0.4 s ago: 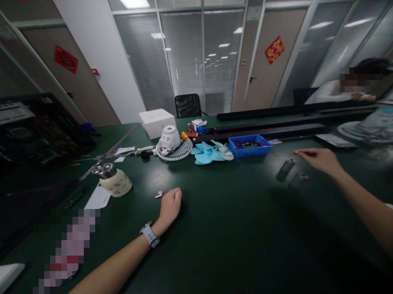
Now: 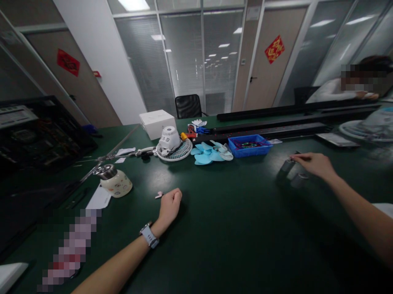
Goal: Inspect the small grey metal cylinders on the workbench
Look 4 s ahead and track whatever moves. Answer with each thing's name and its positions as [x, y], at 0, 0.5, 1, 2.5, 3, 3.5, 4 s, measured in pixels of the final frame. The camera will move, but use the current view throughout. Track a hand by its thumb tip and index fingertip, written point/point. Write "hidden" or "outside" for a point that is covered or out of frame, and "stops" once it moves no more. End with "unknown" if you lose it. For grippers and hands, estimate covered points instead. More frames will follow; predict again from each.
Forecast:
grey metal cylinder: [300, 180] [300, 180] [282, 180] [244, 187] [308, 181] stops
left hand: [179, 193]/[179, 201] [179, 193]/[179, 202] [181, 194]/[183, 203] [180, 189]/[183, 183] [178, 188]/[182, 186] [179, 189]/[183, 188] [182, 189]/[184, 188]
right hand: [293, 158]/[293, 158] [306, 153]/[303, 162] [274, 187]/[272, 176] [243, 193]/[240, 182] [287, 178]/[299, 162] [187, 204]/[190, 202] [309, 166]/[304, 162]

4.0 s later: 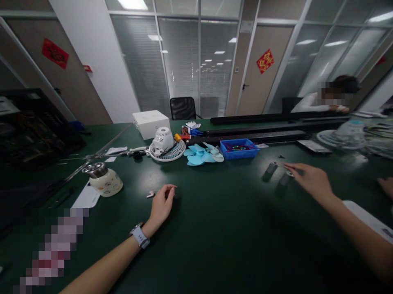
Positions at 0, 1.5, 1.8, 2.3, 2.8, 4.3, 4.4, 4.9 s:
grey metal cylinder: [270, 171] [201, 194] [193, 197] [193, 196] [193, 196] [209, 189] [208, 188] [205, 189]
left hand: [174, 188]/[176, 188] [185, 196]/[186, 190] [193, 197]/[196, 191] [188, 189]/[190, 188] [178, 196]/[181, 193] [180, 194]/[180, 185] [180, 195]/[180, 186] [177, 198]/[180, 187]
right hand: [288, 169]/[285, 165] [201, 200]/[196, 188] [193, 202]/[191, 193] [191, 203]/[191, 193] [191, 204]/[190, 193] [207, 182]/[198, 178] [210, 187]/[197, 178] [203, 194]/[199, 178]

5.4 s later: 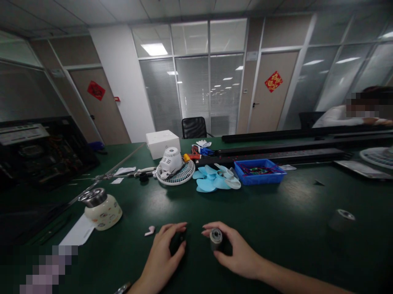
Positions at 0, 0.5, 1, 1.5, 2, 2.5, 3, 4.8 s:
grey metal cylinder: [216, 239] [219, 236] [214, 235] [215, 237] [214, 239] [225, 230] [307, 200] [321, 209]
left hand: [182, 241]/[186, 224] [181, 239]/[185, 225] [182, 240]/[186, 226] [183, 241]/[187, 225] [184, 243]/[187, 225] [183, 241]/[188, 227] [185, 238]/[186, 227] [171, 224]/[174, 222]
right hand: [214, 253]/[204, 228] [214, 255]/[205, 228] [211, 252]/[205, 230] [214, 249]/[207, 229] [213, 249]/[207, 231] [221, 239]/[217, 224] [309, 199]/[306, 194] unknown

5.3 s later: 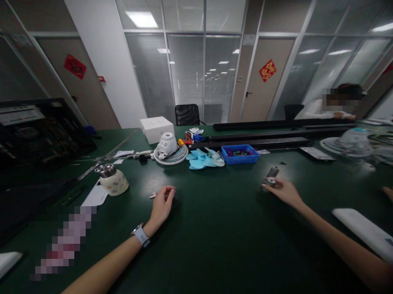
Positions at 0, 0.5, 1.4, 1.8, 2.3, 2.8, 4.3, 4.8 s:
grey metal cylinder: [272, 173] [272, 173] [272, 173] [272, 173] [272, 173] [272, 173] hidden [232, 181]
grey metal cylinder: [248, 190] [200, 200] [201, 199] [214, 195] [290, 185] stops
left hand: [174, 189]/[175, 189] [201, 199]/[203, 193] [182, 200]/[183, 198] [172, 190]/[176, 188] [173, 191]/[176, 190] [171, 190]/[174, 188] [175, 191]/[175, 188] [180, 194]/[180, 188]

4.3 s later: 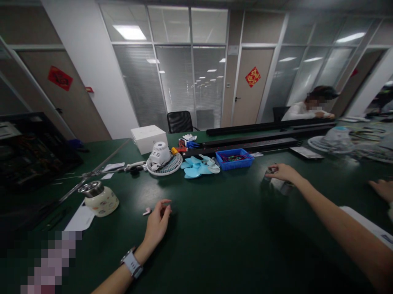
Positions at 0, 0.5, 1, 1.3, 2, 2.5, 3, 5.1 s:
grey metal cylinder: hidden [229, 189] [197, 208] [199, 206] [207, 198] [261, 175] stops
left hand: [170, 206]/[170, 201] [176, 208]/[175, 202] [196, 206]/[197, 201] [194, 199]/[195, 199] [179, 206]/[181, 201] [172, 201]/[173, 198] [150, 214]/[152, 206] unknown

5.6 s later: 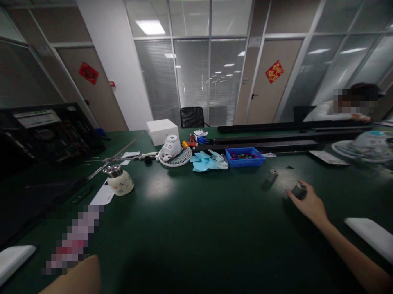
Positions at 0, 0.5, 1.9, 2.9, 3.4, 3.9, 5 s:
grey metal cylinder: [271, 178] [271, 178] [271, 178] [271, 178] [271, 178] [271, 178] [238, 185]
grey metal cylinder: [298, 191] [253, 193] [209, 196] [283, 185] stops
right hand: [290, 188]/[299, 181] [249, 197]/[249, 185] [209, 202]/[207, 191] [194, 199]/[192, 191] [267, 177]/[262, 173] [292, 180]/[287, 176] [237, 187]/[237, 172]

